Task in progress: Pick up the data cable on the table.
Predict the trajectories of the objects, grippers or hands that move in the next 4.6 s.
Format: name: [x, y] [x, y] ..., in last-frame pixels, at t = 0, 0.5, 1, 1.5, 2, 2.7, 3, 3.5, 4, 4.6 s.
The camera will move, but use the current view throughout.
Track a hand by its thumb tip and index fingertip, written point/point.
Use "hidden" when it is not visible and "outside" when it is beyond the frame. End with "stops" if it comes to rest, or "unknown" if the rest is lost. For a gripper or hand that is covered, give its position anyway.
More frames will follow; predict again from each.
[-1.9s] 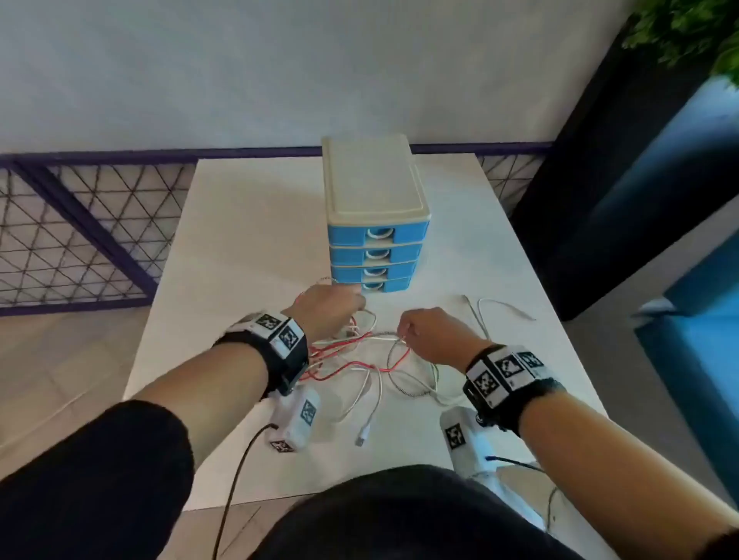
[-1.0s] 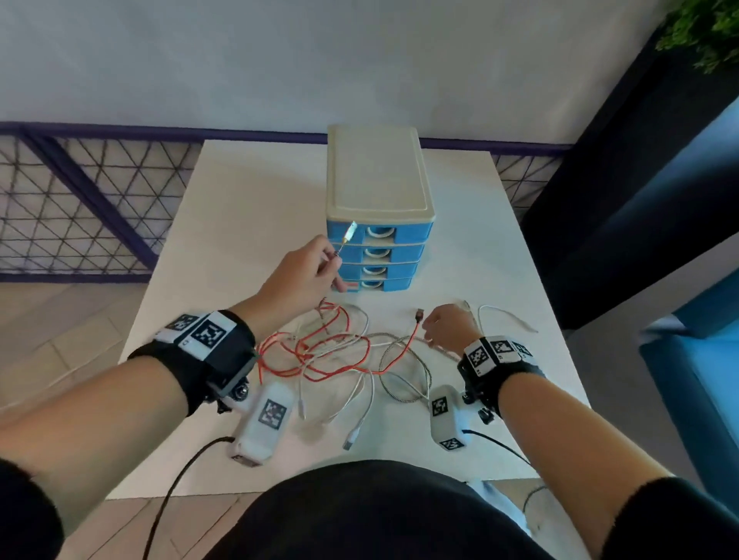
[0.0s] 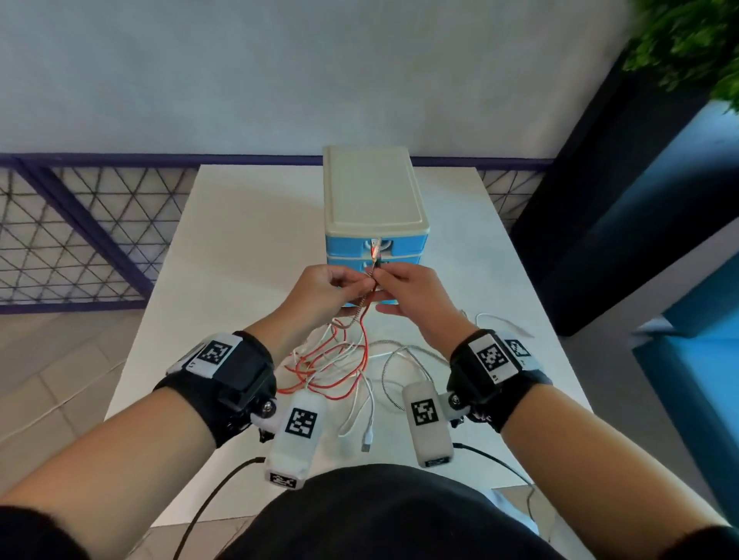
bunch of red and white data cables: [352, 341] [347, 354] [351, 346] [345, 341] [349, 357] [371, 344] [350, 334] [348, 318] [354, 311] [362, 311]
left hand: [371, 282]/[371, 284] [344, 353]/[334, 338] [328, 396]/[327, 399] [353, 261]/[351, 263] [384, 305]/[361, 299] [378, 337]/[379, 350] [348, 282]/[356, 303] [360, 298]/[350, 317] [325, 351]/[324, 363] [372, 311]/[380, 311]
right hand: [376, 270]/[366, 270] [375, 254]/[369, 261] [379, 262]/[371, 264] [369, 255]/[366, 259] [371, 263]/[357, 274] [385, 256]/[377, 259] [371, 247]/[364, 250] [367, 229]/[356, 239] [404, 201]/[398, 209] [391, 215]/[386, 229]

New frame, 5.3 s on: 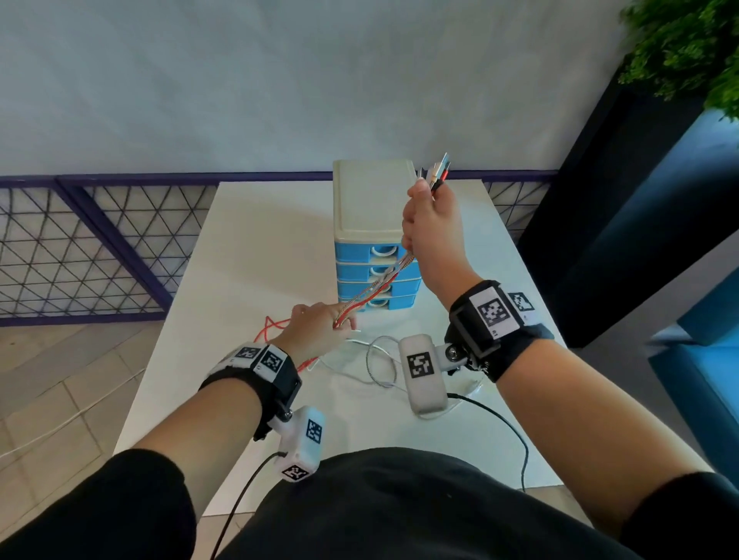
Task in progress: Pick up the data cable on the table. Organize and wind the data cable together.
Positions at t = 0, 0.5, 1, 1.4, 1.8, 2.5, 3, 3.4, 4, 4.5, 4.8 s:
bunch of red and white data cables: [364, 303] [371, 314] [367, 309] [370, 319] [359, 328] [363, 325] [353, 327] [379, 347] [395, 358] [358, 349] [357, 356]
left hand: [344, 323]/[352, 331] [367, 362]/[360, 332] [383, 210]/[409, 229] [385, 226]/[389, 247] [384, 228]/[390, 247] [366, 224]/[375, 244] [356, 198]/[361, 223] [400, 288]/[396, 314] [409, 325]/[404, 348] [377, 301]/[365, 321] [373, 340]/[351, 350]
right hand: [424, 182]/[413, 197] [426, 180]/[414, 197] [395, 208]/[380, 217] [410, 259]/[389, 270] [449, 417]/[443, 399] [391, 298]/[393, 304] [459, 371]/[455, 373] [434, 313]/[415, 326] [442, 322]/[422, 330] [463, 346]/[462, 348] [463, 259]/[462, 265]

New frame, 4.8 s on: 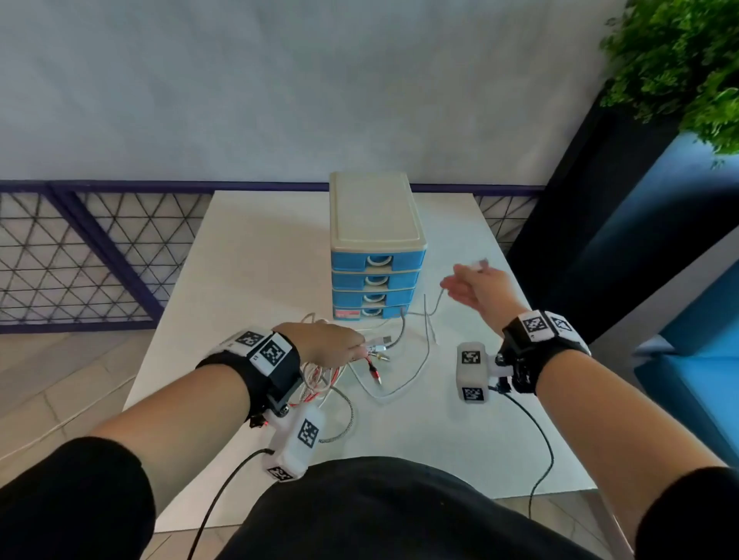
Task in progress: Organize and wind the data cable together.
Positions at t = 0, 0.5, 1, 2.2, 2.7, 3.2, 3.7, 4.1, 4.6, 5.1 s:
bunch of red and white data cables: [352, 364] [362, 343] [366, 338] [356, 341] [358, 329] [355, 323] [368, 315] [361, 311] [359, 309] [353, 313]
left hand: [368, 348]/[346, 358] [375, 270]/[383, 288] [382, 258]/[399, 268] [373, 230]/[382, 240] [378, 237]/[395, 240] [396, 276]/[384, 300] [389, 325]/[376, 342] [360, 354]/[352, 362] [399, 240]/[395, 268] [407, 260]/[383, 296]
right hand: [456, 269]/[455, 275] [413, 260]/[400, 270] [387, 251]/[380, 270] [424, 357]/[432, 361] [350, 224]/[350, 250] [373, 204]/[362, 224] [404, 174]/[395, 193] [407, 153]/[398, 174] [401, 167]/[390, 187] [425, 175]/[411, 202]

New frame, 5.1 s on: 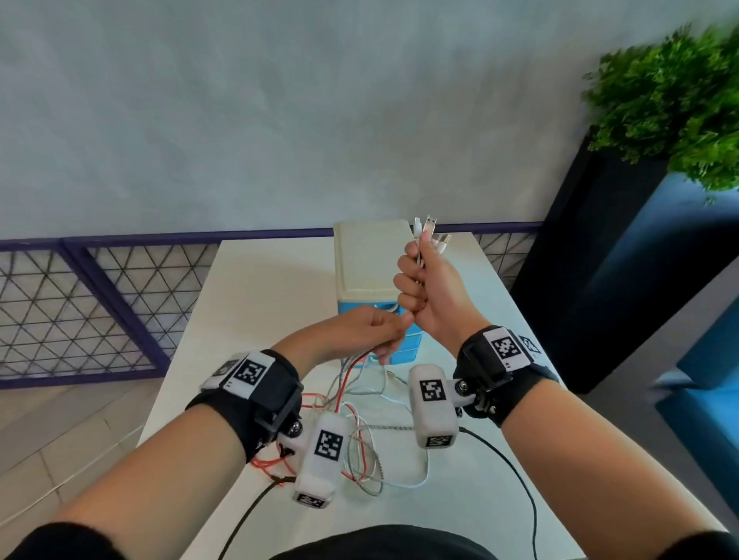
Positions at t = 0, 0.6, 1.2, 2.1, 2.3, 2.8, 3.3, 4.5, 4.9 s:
bunch of red and white data cables: [364, 369] [371, 368] [366, 365] [370, 354] [373, 353] [372, 370] [368, 367] [359, 344] [360, 337]
left hand: [415, 313]/[393, 350] [385, 329]/[377, 375] [377, 344]/[366, 369] [397, 338]/[385, 335] [390, 341]/[382, 306] [389, 355]/[373, 301] [379, 325]/[365, 346] [344, 338]/[349, 336] [347, 371]/[335, 346]
right hand: [428, 229]/[416, 256] [450, 219]/[443, 243] [424, 231]/[424, 258] [380, 290]/[368, 314] [378, 291]/[361, 313] [360, 314]/[349, 360] [373, 316]/[385, 343] [386, 268]/[390, 297] [385, 257]/[388, 285]

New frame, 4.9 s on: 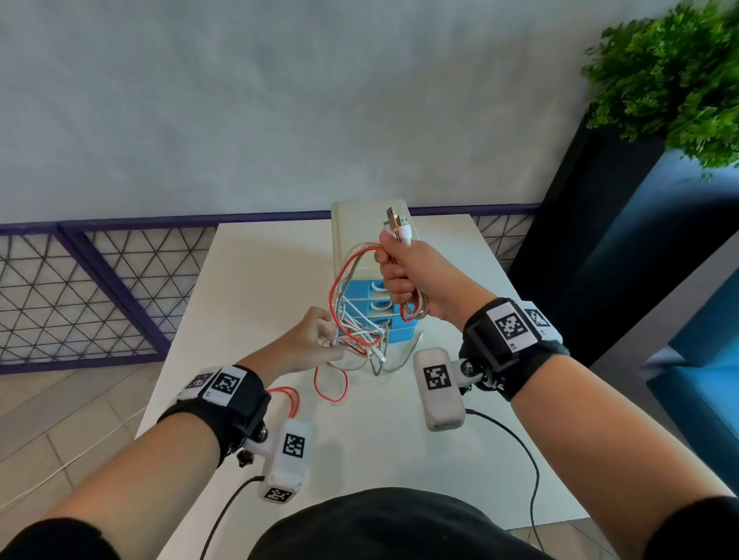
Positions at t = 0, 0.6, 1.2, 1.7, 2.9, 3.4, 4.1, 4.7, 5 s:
bunch of red and white data cables: [358, 312] [362, 306] [366, 305] [359, 298] [343, 296] [344, 295] [347, 300] [360, 294] [354, 301]
left hand: [345, 346]/[334, 323] [304, 353]/[302, 361] [346, 335]/[331, 330] [361, 355]/[354, 352] [319, 327]/[327, 319] [326, 304]/[318, 310] [342, 315]/[338, 319] [378, 285]/[376, 293] [363, 278]/[353, 319]
right hand: [382, 232]/[384, 259] [429, 195]/[421, 224] [403, 209]/[397, 233] [393, 211]/[390, 233] [414, 237]/[407, 251] [439, 214]/[427, 237] [417, 225]/[410, 245] [371, 265]/[378, 287] [391, 261]/[402, 280]

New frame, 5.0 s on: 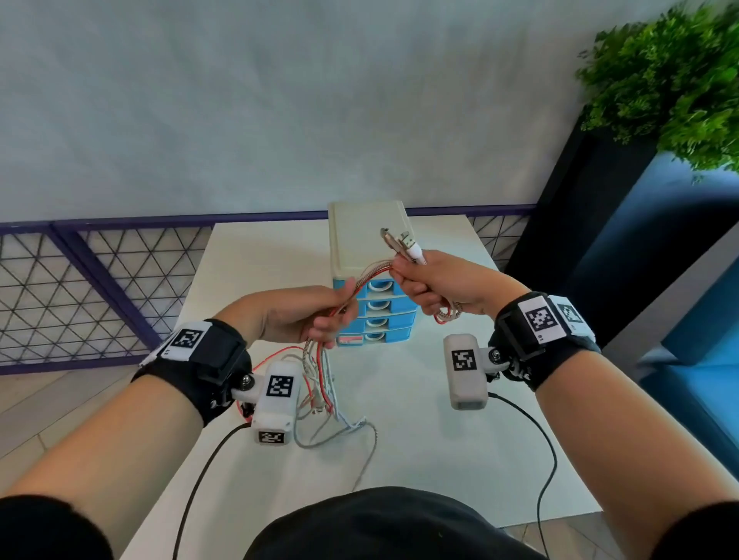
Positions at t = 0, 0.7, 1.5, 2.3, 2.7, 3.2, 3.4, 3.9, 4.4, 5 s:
bunch of red and white data cables: [352, 300] [387, 287] [381, 294] [382, 309] [372, 299] [366, 299] [382, 314] [390, 307] [391, 306] [409, 305]
left hand: [361, 278]/[351, 318] [368, 288]/[368, 285] [395, 312]/[390, 317] [369, 343]/[372, 330] [331, 306]/[340, 305] [284, 313]/[296, 320] [278, 322]/[289, 324] [354, 301]/[360, 300] [369, 329]/[383, 330] [269, 357]/[273, 366]
right hand: [388, 260]/[399, 280] [381, 218]/[390, 262] [408, 207]/[405, 231] [443, 184]/[442, 208] [460, 197]/[458, 212] [488, 198]/[479, 214] [488, 198]/[482, 212] [440, 187]/[441, 204] [394, 182]/[405, 209] [410, 175]/[420, 199]

